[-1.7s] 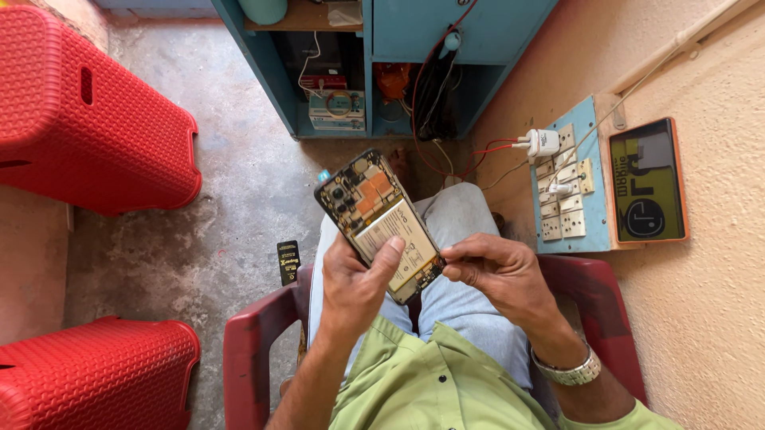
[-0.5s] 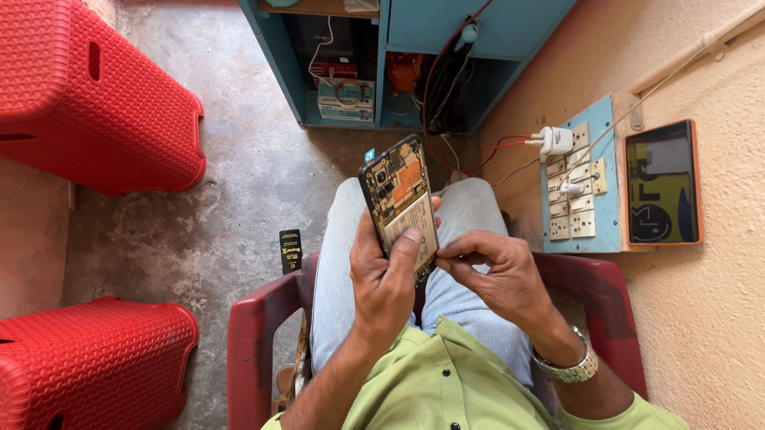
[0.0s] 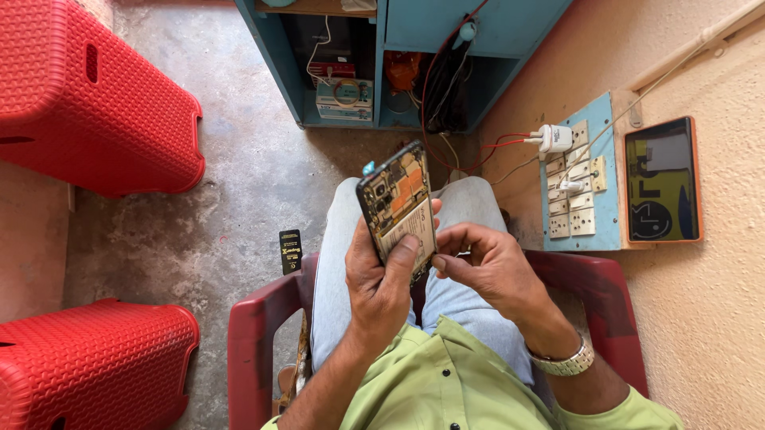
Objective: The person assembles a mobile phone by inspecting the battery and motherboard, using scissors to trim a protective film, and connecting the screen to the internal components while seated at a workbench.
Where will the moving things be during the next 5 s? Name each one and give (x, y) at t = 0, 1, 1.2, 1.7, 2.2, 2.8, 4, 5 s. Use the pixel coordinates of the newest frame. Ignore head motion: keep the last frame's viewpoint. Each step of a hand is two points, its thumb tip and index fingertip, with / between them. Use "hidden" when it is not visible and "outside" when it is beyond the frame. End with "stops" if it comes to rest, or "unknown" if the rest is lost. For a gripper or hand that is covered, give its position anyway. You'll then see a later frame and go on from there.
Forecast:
opened smartphone with exposed battery and printed screen film: (399, 215) (377, 215) (374, 217) (375, 220) (388, 221) (396, 214) (379, 221) (396, 216)
left hand: (409, 238)/(406, 202) (376, 219)/(379, 181) (357, 210)/(378, 178) (331, 212)/(381, 179) (347, 213)/(396, 184) (364, 220)/(403, 185) (335, 240)/(384, 186) (402, 205)/(352, 150)
right hand: (438, 262)/(433, 245) (435, 271)/(431, 248) (434, 273)/(429, 249) (433, 277)/(430, 256) (440, 270)/(436, 261) (436, 271)/(434, 259) (428, 264)/(427, 254) (427, 290)/(399, 243)

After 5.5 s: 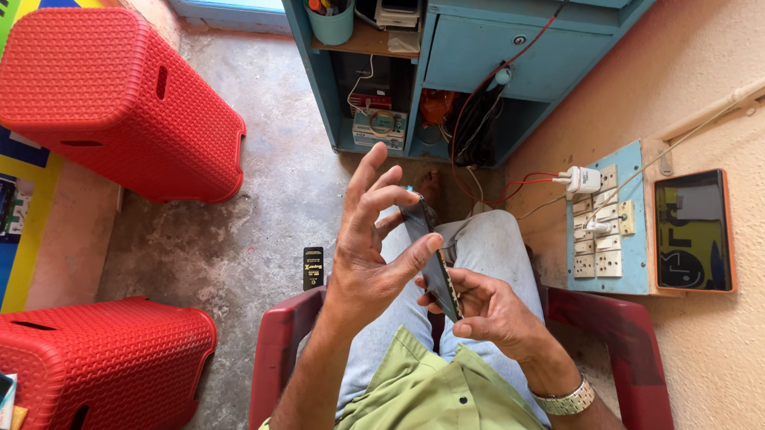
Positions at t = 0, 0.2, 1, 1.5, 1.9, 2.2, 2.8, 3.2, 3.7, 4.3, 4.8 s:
opened smartphone with exposed battery and printed screen film: (429, 254) (431, 260) (437, 268) (435, 267) (434, 272) (434, 278) (430, 285) (426, 278) (420, 270) (403, 268) (394, 285)
left hand: (440, 242)/(417, 198) (440, 244)/(417, 203) (435, 247)/(415, 218) (434, 248)/(412, 209) (431, 253)/(409, 222) (433, 261)/(407, 229) (421, 258)/(396, 243) (417, 256)/(395, 222) (405, 250)/(376, 202) (363, 266)/(353, 218) (325, 280)/(333, 230)
right hand: (459, 330)/(431, 274) (459, 333)/(431, 278) (465, 336)/(433, 281) (468, 337)/(437, 279) (465, 341)/(434, 286) (465, 348)/(432, 293) (464, 345)/(432, 291) (462, 344)/(429, 288) (454, 343)/(434, 281) (443, 352)/(454, 277) (438, 384)/(472, 299)

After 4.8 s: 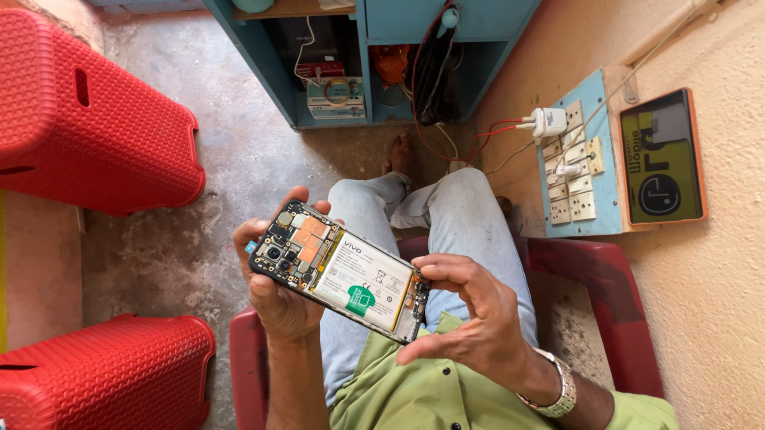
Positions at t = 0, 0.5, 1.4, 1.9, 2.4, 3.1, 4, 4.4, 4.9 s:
opened smartphone with exposed battery and printed screen film: (341, 271) (331, 285) (340, 288) (328, 281) (346, 267) (341, 263) (338, 273) (336, 279) (338, 283)
left hand: (260, 282)/(264, 225) (245, 276)/(260, 225) (257, 274)/(265, 226) (246, 274)/(254, 225) (292, 278)/(270, 225) (300, 285)/(268, 219) (295, 314)/(258, 232) (291, 314)/(258, 230) (299, 318)/(266, 228)
right hand: (405, 361)/(427, 269) (419, 332)/(420, 291) (413, 332)/(421, 300) (418, 343)/(410, 273) (413, 330)/(406, 255) (406, 333)/(410, 259) (416, 345)/(417, 266) (415, 355)/(415, 273) (414, 362)/(414, 282)

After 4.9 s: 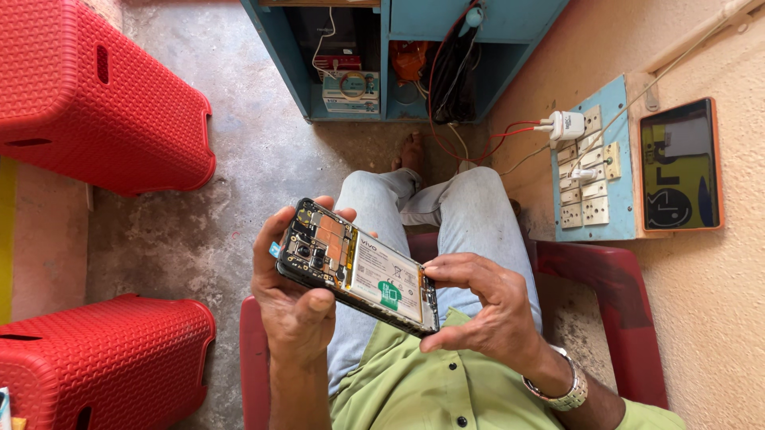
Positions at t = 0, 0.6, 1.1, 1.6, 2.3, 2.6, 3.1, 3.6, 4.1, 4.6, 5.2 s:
opened smartphone with exposed battery and printed screen film: (357, 269) (354, 272) (357, 273) (357, 278) (349, 281) (362, 284) (369, 285) (368, 276) (366, 260) (365, 259) (364, 267)
left hand: (322, 298)/(290, 209) (317, 302)/(285, 216) (321, 300)/(288, 217) (320, 303)/(290, 220) (310, 317)/(282, 227) (331, 324)/(305, 235) (342, 322)/(322, 234) (330, 295)/(325, 209) (327, 280)/(310, 198) (326, 278)/(308, 201) (325, 283)/(312, 207)
right hand: (428, 353)/(431, 273) (426, 356)/(439, 274) (430, 356)/(439, 274) (426, 360)/(435, 280) (445, 284)/(429, 277) (444, 294)/(430, 284) (444, 296)/(432, 291) (447, 301)/(434, 287) (415, 344)/(427, 267) (415, 340)/(427, 264) (445, 285)/(427, 279)

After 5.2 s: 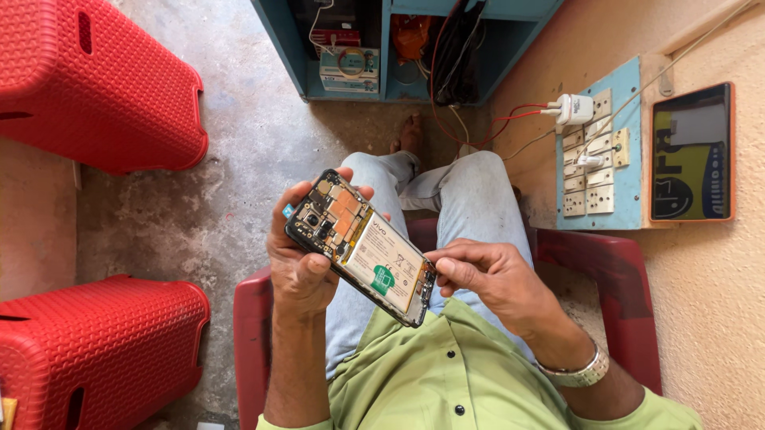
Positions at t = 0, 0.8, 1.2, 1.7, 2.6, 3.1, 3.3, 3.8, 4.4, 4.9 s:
opened smartphone with exposed battery and printed screen film: (362, 247) (371, 255) (362, 256) (370, 246) (404, 237) (394, 232) (397, 232) (401, 228) (399, 238) (408, 239)
left hand: (321, 262)/(308, 183) (334, 272)/(327, 188) (317, 262)/(315, 184) (339, 255)/(328, 181) (360, 209)/(351, 170) (349, 204)/(340, 176) (349, 205)/(341, 178) (358, 210)/(346, 186) stops
right hand: (444, 267)/(426, 261) (442, 278)/(436, 277) (443, 273)/(430, 277) (437, 275)/(426, 260) (486, 282)/(410, 281) (457, 271)/(433, 262) (458, 269)/(436, 264) (461, 260)/(440, 256) (462, 265)/(447, 248) (469, 257)/(457, 248)

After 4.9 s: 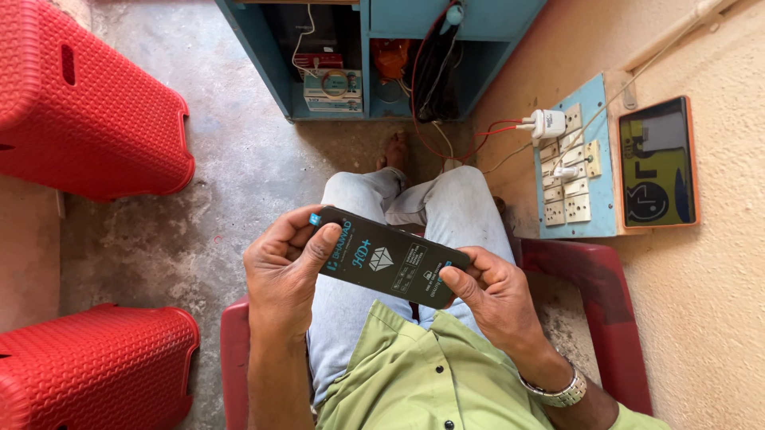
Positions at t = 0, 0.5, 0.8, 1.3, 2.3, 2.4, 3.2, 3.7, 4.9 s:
opened smartphone with exposed battery and printed screen film: (388, 258) (399, 251) (406, 250) (409, 248) (396, 240) (396, 240) (403, 238) (405, 246) (395, 248)
left hand: (334, 231)/(329, 209) (346, 245)/(341, 213) (352, 250)/(346, 221) (351, 255)/(343, 216) (329, 223)/(338, 210) (329, 221)/(338, 210) (366, 253)/(343, 206) (365, 266)/(342, 218) (370, 237)/(351, 222)
right hand: (449, 273)/(438, 264) (446, 258)/(443, 247) (456, 252)/(455, 247) (461, 248)/(458, 241) (464, 231)/(442, 223) (460, 236)/(442, 221) (465, 242)/(453, 218) (470, 247)/(461, 228) (437, 241)/(417, 243)

